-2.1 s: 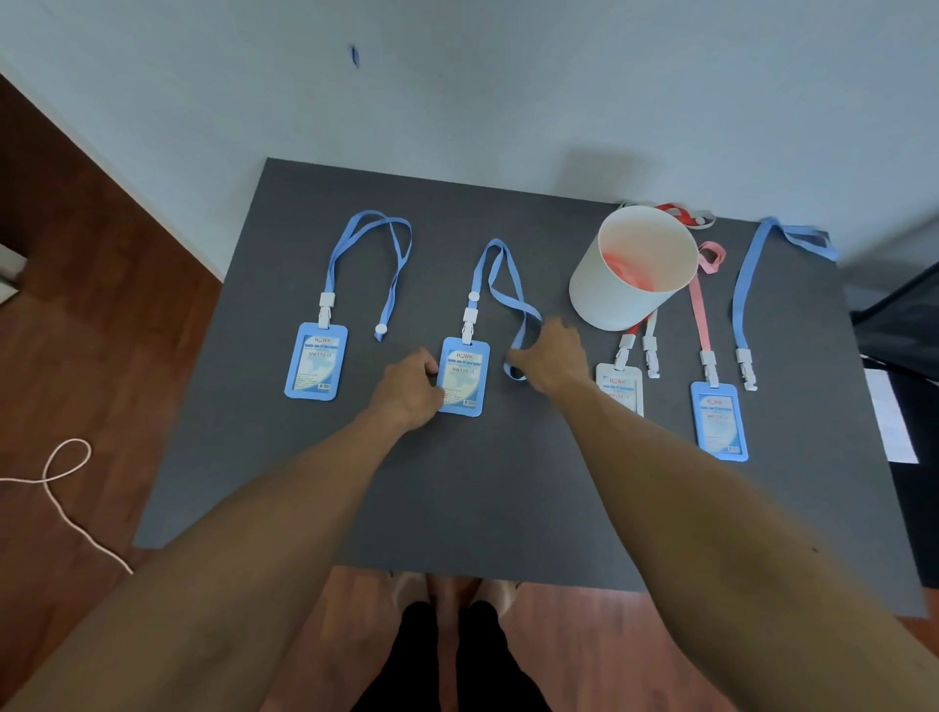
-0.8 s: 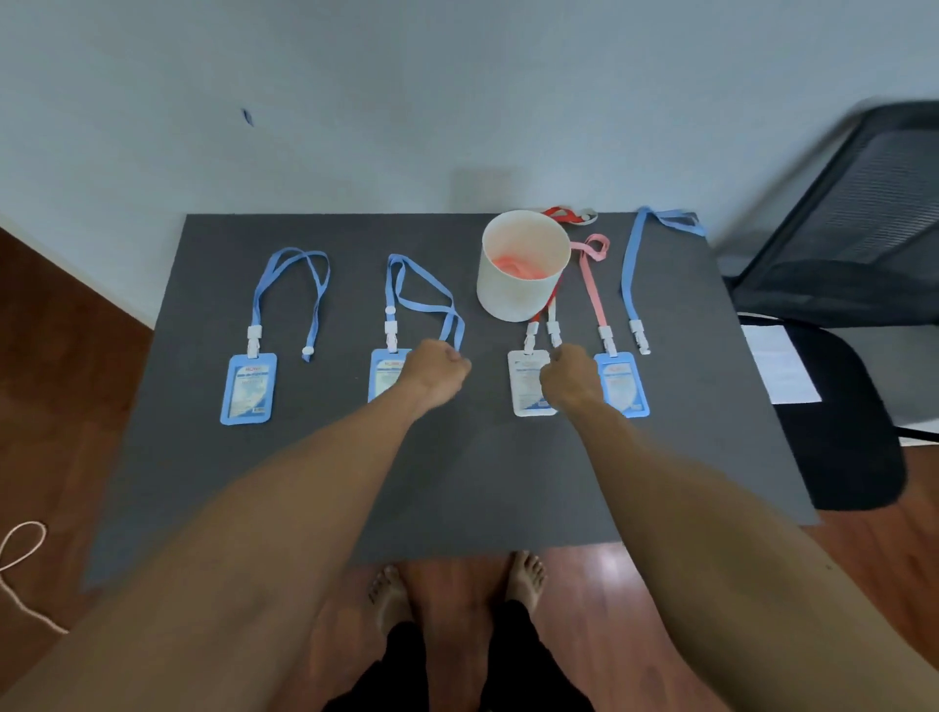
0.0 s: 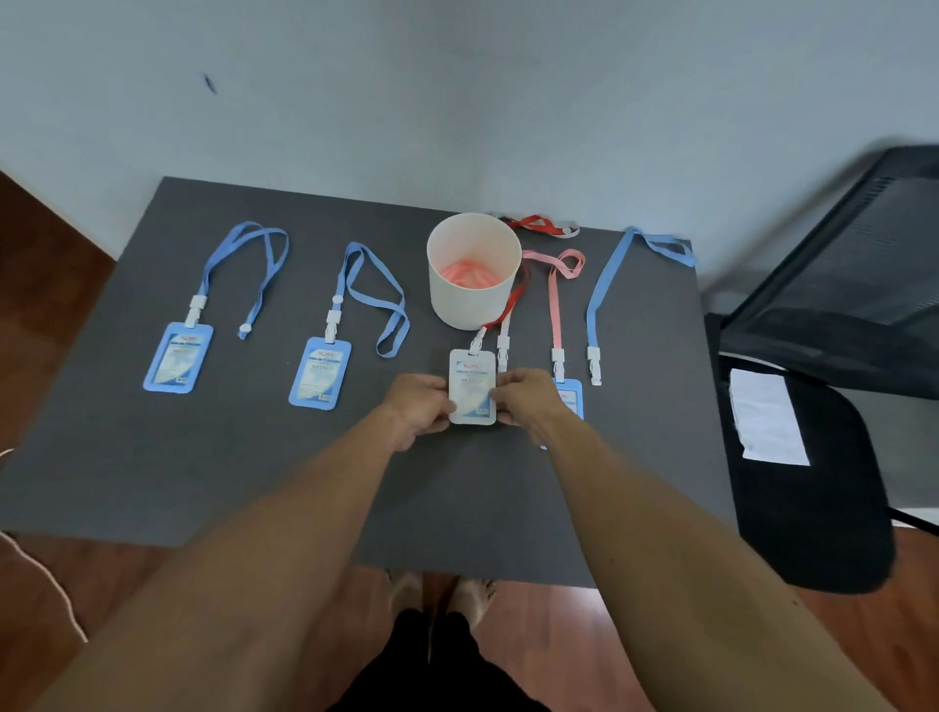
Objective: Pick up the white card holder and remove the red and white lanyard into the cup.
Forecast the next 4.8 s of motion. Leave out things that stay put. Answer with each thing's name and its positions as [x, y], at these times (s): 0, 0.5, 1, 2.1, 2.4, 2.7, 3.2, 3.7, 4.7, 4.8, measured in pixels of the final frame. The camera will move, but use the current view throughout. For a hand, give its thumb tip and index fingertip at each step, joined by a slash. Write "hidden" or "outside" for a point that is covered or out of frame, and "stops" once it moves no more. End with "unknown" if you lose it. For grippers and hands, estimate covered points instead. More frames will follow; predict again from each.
white card holder: [472, 388] [498, 317] [500, 298] [473, 233] [470, 232] [461, 239] [456, 226] [463, 213] [475, 206] [473, 200]
red lanyard: [516, 286] [540, 224] hidden [517, 279] [554, 276] [546, 280] [544, 274] [550, 272] [556, 275] [542, 281]
left hand: [451, 409]/[458, 393] [468, 349]/[478, 324] [466, 325]/[480, 301] [440, 272]/[453, 188] [436, 269]/[449, 192] [427, 271]/[436, 195] [425, 262]/[428, 185] [434, 250]/[439, 167] [442, 238]/[450, 154] [442, 233]/[447, 148]
right hand: [496, 397]/[493, 391] [523, 330]/[526, 324] [502, 245]/[493, 241] [521, 217]/[521, 230] [536, 266]/[519, 253] [547, 245]/[525, 246] [518, 245]/[525, 225] [528, 235]/[543, 218] [552, 216]/[554, 221] [562, 211]/[563, 213]

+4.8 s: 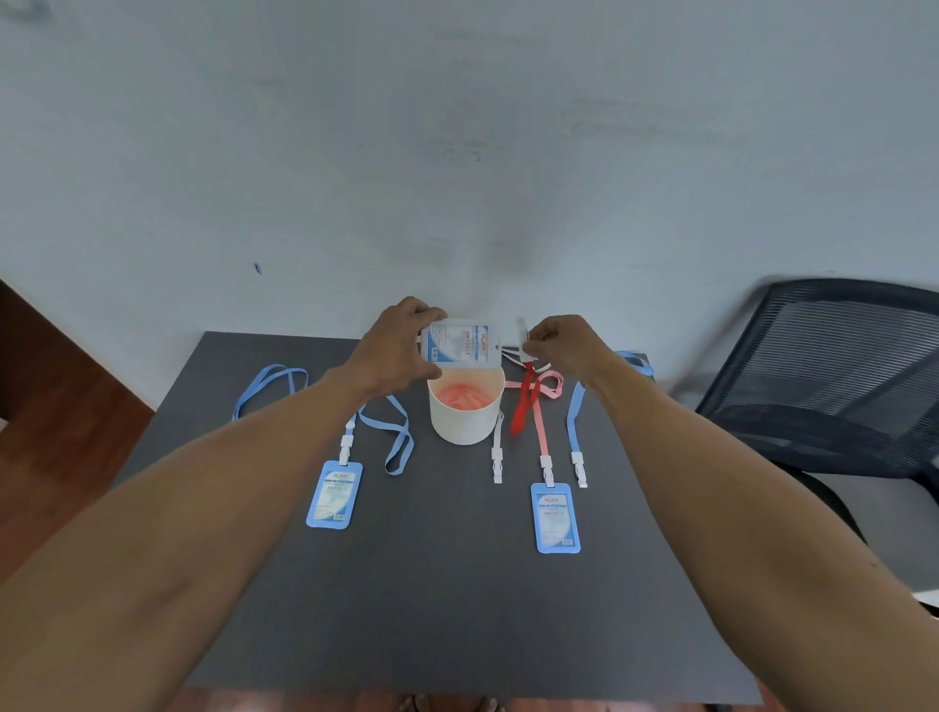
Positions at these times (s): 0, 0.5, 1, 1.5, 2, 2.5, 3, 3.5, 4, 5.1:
white card holder: [462, 344] [469, 285] [473, 212] [432, 173] [346, 176] [323, 197] [361, 254] [382, 318] [400, 340] [432, 384]
red lanyard: [524, 399] [552, 308] [571, 247] [566, 218] [484, 222] [449, 264] [466, 335] [457, 384] [467, 393] [467, 393]
left hand: [440, 373]/[441, 312] [450, 315]/[447, 250] [448, 245]/[446, 173] [406, 214]/[399, 133] [326, 222]/[311, 139] [305, 242]/[285, 163] [343, 292]/[330, 225] [363, 350]/[355, 296] [383, 370]/[376, 318] [416, 413]/[410, 360]
right hand: [531, 350]/[532, 351] [574, 246]/[571, 251] [603, 125]/[600, 126] [592, 62]/[590, 70] [505, 68]/[505, 70] [467, 128]/[466, 133] [469, 266]/[470, 267] [476, 365]/[482, 365] [486, 378]/[485, 374] [512, 467]/[488, 460]

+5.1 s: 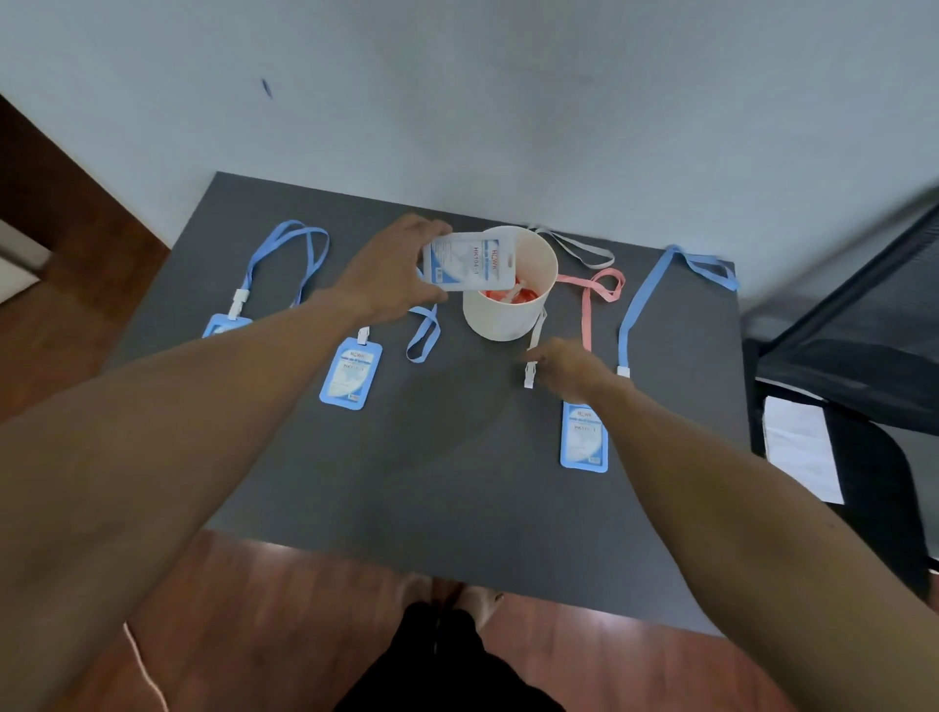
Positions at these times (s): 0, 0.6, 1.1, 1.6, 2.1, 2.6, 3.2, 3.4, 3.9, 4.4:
white card holder: [469, 263] [472, 264] [484, 239] [508, 161] [519, 98] [516, 109] [520, 97] [525, 90] [509, 85] [489, 254]
white lanyard: [538, 329] [554, 324] [562, 309] [597, 249] [647, 219] [630, 217] [647, 227] [642, 220] [642, 204] [662, 238]
left hand: [445, 296]/[446, 228] [445, 294]/[447, 232] [456, 277]/[457, 206] [476, 209]/[479, 119] [481, 152]/[488, 48] [475, 158]/[487, 62] [476, 145]/[491, 46] [481, 139]/[494, 39] [492, 149]/[467, 49] [505, 310]/[451, 270]
right hand: [548, 372]/[522, 360] [544, 382]/[540, 377] [584, 316]/[583, 310] [609, 192]/[608, 195] [619, 128]/[628, 131] [599, 117]/[601, 127] [619, 111]/[618, 138] [618, 104]/[618, 125] [642, 86]/[635, 108] [654, 153]/[637, 154]

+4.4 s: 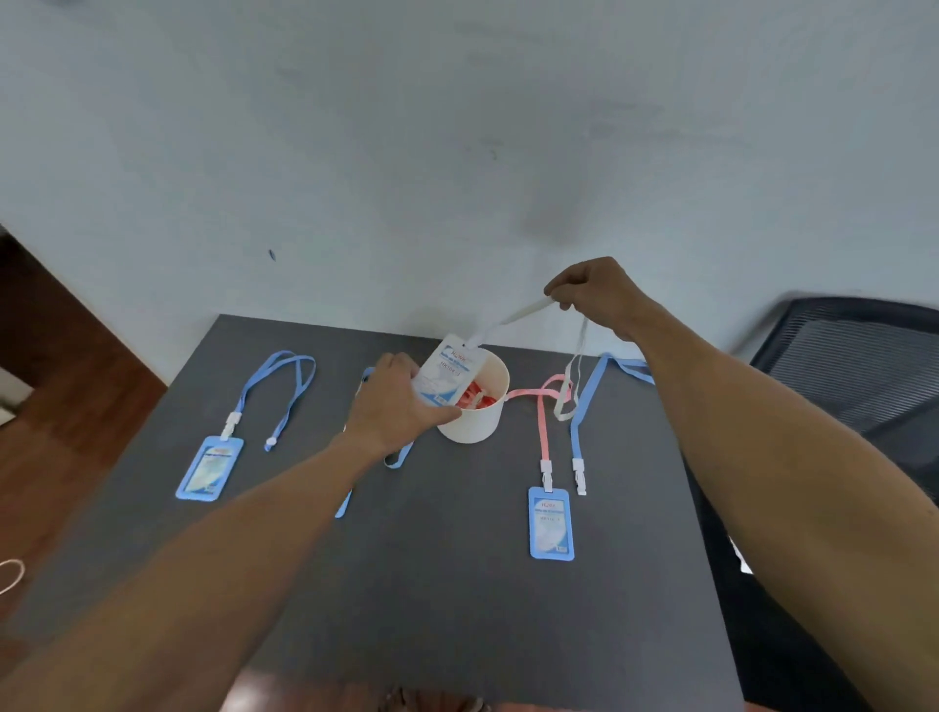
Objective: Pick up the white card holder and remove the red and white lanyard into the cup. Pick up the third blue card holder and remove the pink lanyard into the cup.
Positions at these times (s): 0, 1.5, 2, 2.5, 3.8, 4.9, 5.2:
white card holder: [448, 371] [450, 498] [453, 493] [454, 495] [466, 505] stops
white lanyard: [575, 352] [486, 461] [494, 455] [494, 440] [561, 461] stops
blue card holder: [550, 524] [550, 524] [550, 524] [550, 524] [550, 524] [586, 401] [588, 380]
pink lanyard: [541, 420] [541, 420] [541, 420] [541, 420] [541, 420] [594, 405] [611, 407]
left hand: [464, 413]/[420, 385] [478, 528]/[427, 504] [481, 524]/[430, 500] [481, 528]/[427, 504] [513, 524]/[516, 523] [580, 438]/[578, 408] [578, 415]/[571, 384]
right hand: [561, 295]/[550, 296] [496, 413]/[489, 420] [525, 436]/[522, 443] [512, 459]/[516, 452] [593, 521]/[581, 522] [609, 422]/[608, 413] [625, 367]/[625, 350]

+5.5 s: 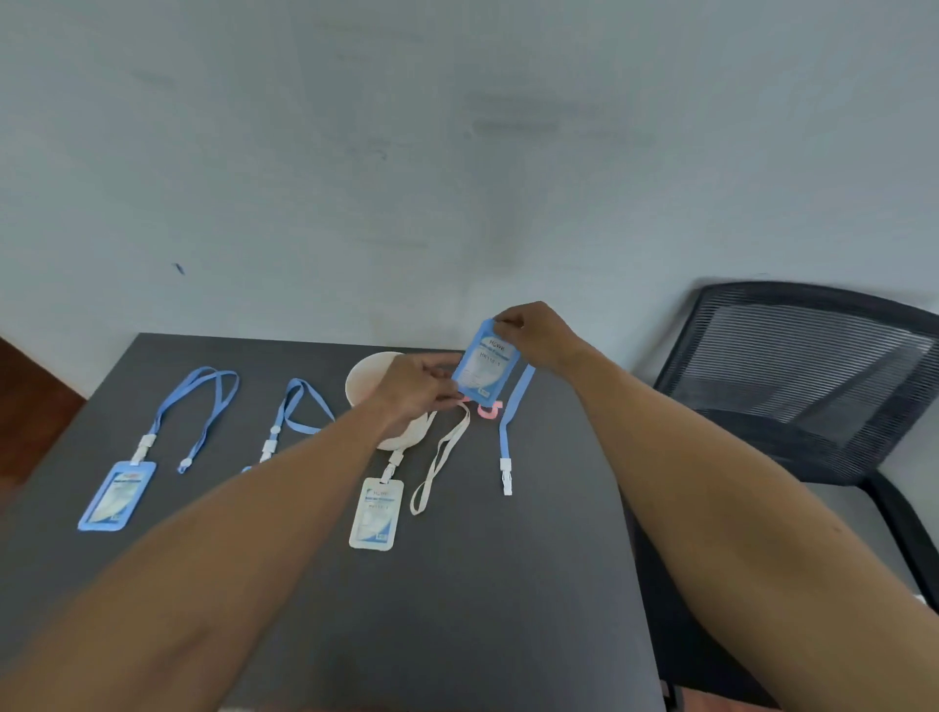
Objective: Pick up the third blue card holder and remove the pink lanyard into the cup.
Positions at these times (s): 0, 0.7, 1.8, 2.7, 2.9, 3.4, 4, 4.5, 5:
blue card holder: [486, 363] [488, 333] [467, 328] [462, 337] [454, 336] [460, 277] [421, 165] [357, 139] [251, 157]
pink lanyard: [489, 410] [500, 397] [540, 404] [548, 425] [544, 419] [533, 352] [529, 247] [475, 216] [385, 226]
left hand: [460, 392]/[469, 365] [467, 366]/[462, 302] [442, 354]/[441, 297] [435, 361]/[439, 303] [430, 361]/[432, 303] [435, 306]/[435, 243] [393, 203]/[383, 118] [330, 183]/[307, 88] [223, 203]/[184, 108]
right hand: [504, 324]/[496, 335] [524, 322]/[527, 334] [524, 338]/[530, 332] [523, 344]/[524, 352] [526, 341]/[528, 345] [550, 256]/[550, 257] [555, 95]/[560, 90] [491, 12]/[495, 7] [373, 40]/[382, 40]

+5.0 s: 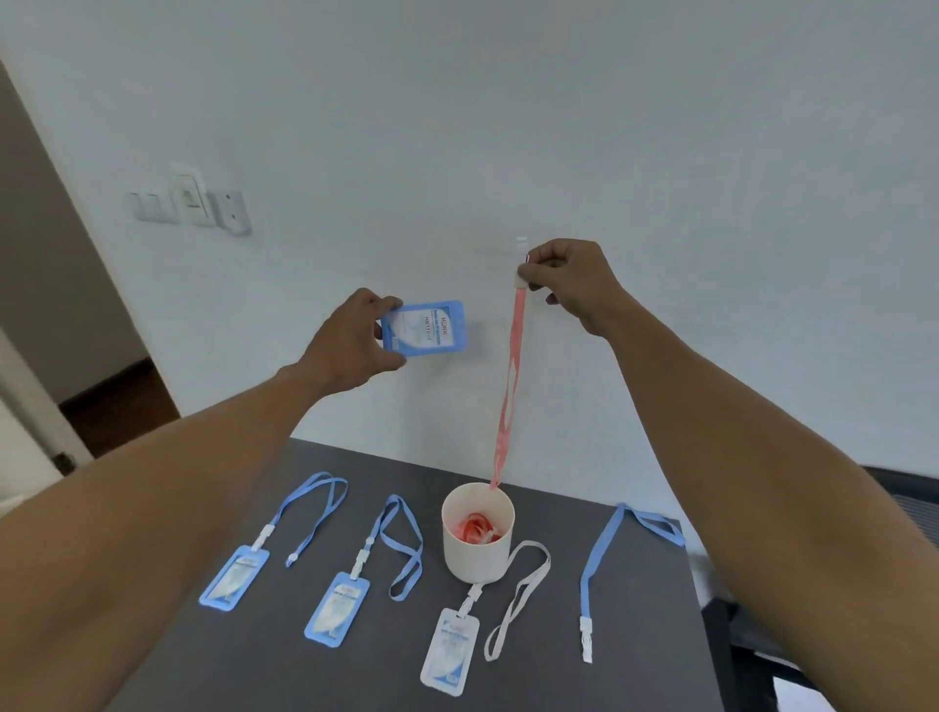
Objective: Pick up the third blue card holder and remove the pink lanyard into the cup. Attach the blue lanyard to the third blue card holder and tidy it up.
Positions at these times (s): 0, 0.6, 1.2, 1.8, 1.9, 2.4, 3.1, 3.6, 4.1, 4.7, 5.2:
blue card holder: [424, 329] [420, 387] [428, 447] [437, 455] [437, 451] [443, 466] [508, 510] [521, 542] [525, 547] [537, 511] [540, 499]
pink lanyard: [511, 385] [482, 436] [469, 504] [475, 483] [478, 488] [475, 522] hidden hidden hidden hidden hidden
blue lanyard: [603, 545] [603, 545] [603, 545] [603, 545] [603, 545] [603, 545] [603, 545] [602, 547] [628, 554] [660, 527] [624, 558]
left hand: [405, 360]/[397, 302] [399, 413]/[395, 362] [409, 471]/[409, 426] [417, 478]/[417, 432] [418, 475]/[417, 428] [422, 486]/[424, 441] [494, 535]/[492, 485] [501, 564]/[505, 515] [506, 568]/[509, 517] [514, 530]/[518, 480] [517, 518]/[520, 465]
right hand: [525, 274]/[529, 273] [488, 377]/[493, 375] [489, 481]/[495, 477] [503, 437]/[508, 435] [504, 440]/[509, 440] [508, 498]/[507, 497] [602, 609]/[583, 592] [602, 645]/[579, 635] [601, 651]/[596, 649] [598, 533]/[592, 536] [601, 504]/[594, 509]

